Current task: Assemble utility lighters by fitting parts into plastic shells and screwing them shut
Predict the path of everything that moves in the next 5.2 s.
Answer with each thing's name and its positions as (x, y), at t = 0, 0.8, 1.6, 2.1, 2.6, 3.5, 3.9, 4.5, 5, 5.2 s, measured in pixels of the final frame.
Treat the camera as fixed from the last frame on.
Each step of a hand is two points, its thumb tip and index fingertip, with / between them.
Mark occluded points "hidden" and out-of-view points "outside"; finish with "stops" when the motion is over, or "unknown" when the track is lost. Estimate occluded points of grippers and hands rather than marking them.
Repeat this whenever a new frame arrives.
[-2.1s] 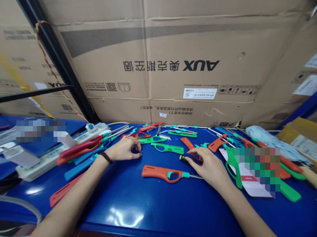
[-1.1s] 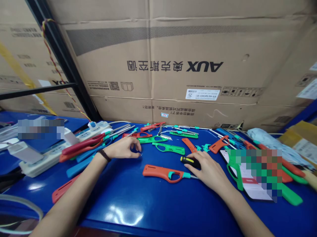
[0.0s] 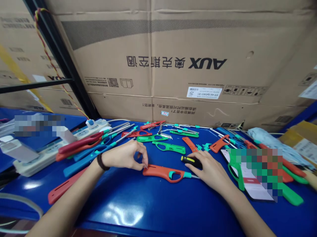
orange utility lighter: (168, 174) (168, 173) (169, 173) (177, 172) (182, 172) (181, 172) (181, 173) (180, 172) stops
black and yellow screwdriver: (192, 161) (192, 162) (192, 162) (208, 140) (175, 138) (174, 139) (173, 140) (173, 141) (173, 145) (172, 149)
left hand: (144, 165)/(147, 168) (144, 167)/(146, 169) (145, 168)/(147, 168) (157, 170)/(160, 160) (167, 172)/(167, 161) stops
right hand: (188, 163)/(187, 160) (188, 164)/(187, 161) (188, 164)/(187, 161) (199, 144)/(206, 135) (170, 142)/(175, 133) (168, 144)/(176, 136) (167, 144)/(175, 136) (168, 146)/(175, 138) (166, 148)/(175, 141) (170, 146)/(166, 137)

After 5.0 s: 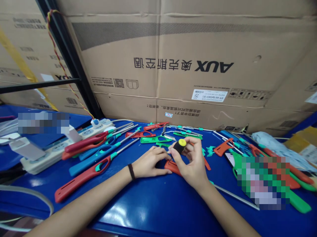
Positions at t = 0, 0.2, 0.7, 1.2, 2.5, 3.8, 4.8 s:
orange utility lighter: (181, 172) (182, 173) (188, 183) stops
left hand: (171, 174)/(172, 162) (171, 174)/(172, 162) (174, 183)/(175, 169) stops
right hand: (172, 150)/(181, 143) (178, 149)/(173, 139) (183, 143)/(178, 138) (179, 147)/(180, 142) (183, 143)/(177, 143) (192, 140)/(178, 145) (183, 144)/(175, 147)

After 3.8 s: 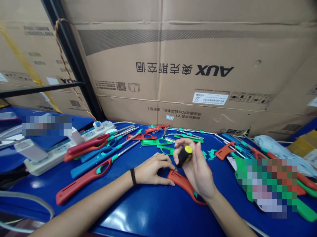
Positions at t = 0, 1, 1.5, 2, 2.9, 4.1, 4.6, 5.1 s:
orange utility lighter: (189, 188) (188, 187) (189, 188) (188, 187) (188, 183) (162, 139) (151, 132) (122, 133)
black and yellow screwdriver: (184, 155) (180, 156) (178, 158) (174, 159) (220, 157) (228, 185) (187, 166) (183, 162)
green lighter shell half: hidden hidden hidden hidden hidden (217, 155) (179, 154) (179, 147)
left hand: (175, 187)/(176, 172) (175, 187)/(176, 172) (175, 187)/(174, 172) (174, 186)/(177, 171) (169, 179)/(172, 167) (156, 146)/(154, 138) (148, 137)/(140, 136) (122, 139)/(108, 142)
right hand: (193, 143)/(179, 148) (184, 147)/(176, 150) (185, 148)/(172, 154) (177, 151)/(169, 154) (227, 146)/(233, 152) (216, 177)/(220, 181) (184, 165)/(186, 167) (177, 160)/(182, 164)

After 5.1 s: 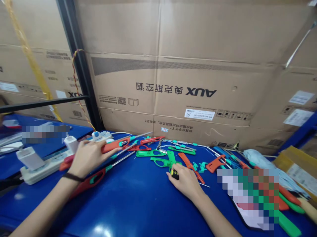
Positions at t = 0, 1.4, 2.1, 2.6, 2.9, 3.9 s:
orange utility lighter: (119, 144) (98, 161) stops
black and yellow screwdriver: (175, 174) (168, 184) (175, 174) (175, 178) (174, 179) hidden
green lighter shell half: (171, 159) (153, 175) (159, 179) (157, 180) (155, 183) (161, 187)
green lighter shell half: (160, 162) (160, 162) (163, 165) (162, 166) (160, 172) (163, 176)
left hand: (118, 150)/(105, 152) (153, 153)/(155, 152) (147, 163)/(151, 170) (153, 166)/(156, 165) (152, 167)/(158, 169) (154, 156)/(158, 154)
right hand: (169, 172)/(174, 176) (164, 186)/(167, 183) (171, 170)/(171, 172) (173, 178)/(170, 177) (169, 178)/(168, 178) (181, 167)/(176, 167)

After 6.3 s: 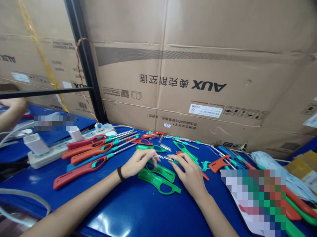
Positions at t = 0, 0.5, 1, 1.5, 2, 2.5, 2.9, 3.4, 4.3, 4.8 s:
green lighter shell half: (158, 182) (158, 182) (158, 182) (158, 182) (158, 182) (158, 182) (158, 182) (158, 182) (158, 182) (131, 229)
green lighter shell half: (162, 172) (162, 172) (162, 172) (162, 172) (162, 172) (162, 172) (162, 172) (162, 171) (157, 165) (151, 167)
metal nozzle tube with white wires: (169, 159) (172, 160) (172, 161) (172, 160) (171, 161) (172, 161) (178, 158) (181, 159) (186, 162) (186, 165)
left hand: (156, 151)/(158, 162) (159, 156)/(160, 156) (159, 157)/(160, 157) (159, 157)/(161, 156) (160, 160)/(162, 157) (161, 164)/(164, 155) (157, 156)/(158, 146) (154, 164)/(157, 164) (158, 172)/(164, 166) outside/(140, 228)
right hand: (172, 162)/(168, 156) (171, 163)/(170, 159) (169, 164)/(166, 157) (171, 162)/(168, 158) (169, 164)/(168, 160) (170, 163)/(167, 159) (176, 159)/(173, 156) (177, 157)/(174, 155) (183, 161)/(179, 159) (181, 163)/(178, 160)

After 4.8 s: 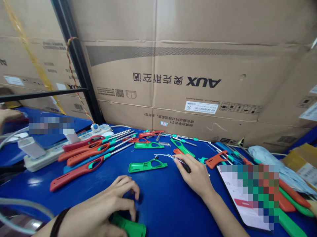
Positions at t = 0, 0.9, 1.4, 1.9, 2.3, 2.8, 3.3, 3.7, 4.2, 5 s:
green lighter shell half: (128, 227) (151, 180) stops
green lighter shell half: (148, 166) (160, 166) stops
metal nozzle tube with white wires: (182, 163) (179, 164) (179, 168) (180, 169) (181, 167) (181, 166) (180, 168) stops
left hand: outside/(136, 225) (158, 171)/(160, 161) (155, 170)/(159, 160) (153, 168)/(158, 159) (155, 169)/(160, 160) stops
right hand: (177, 161)/(174, 158) (175, 163)/(172, 161) (174, 166)/(171, 166) (175, 167)/(171, 166) (176, 166)/(172, 163) (178, 165)/(172, 163) (176, 167)/(170, 166) (175, 167)/(172, 165) stops

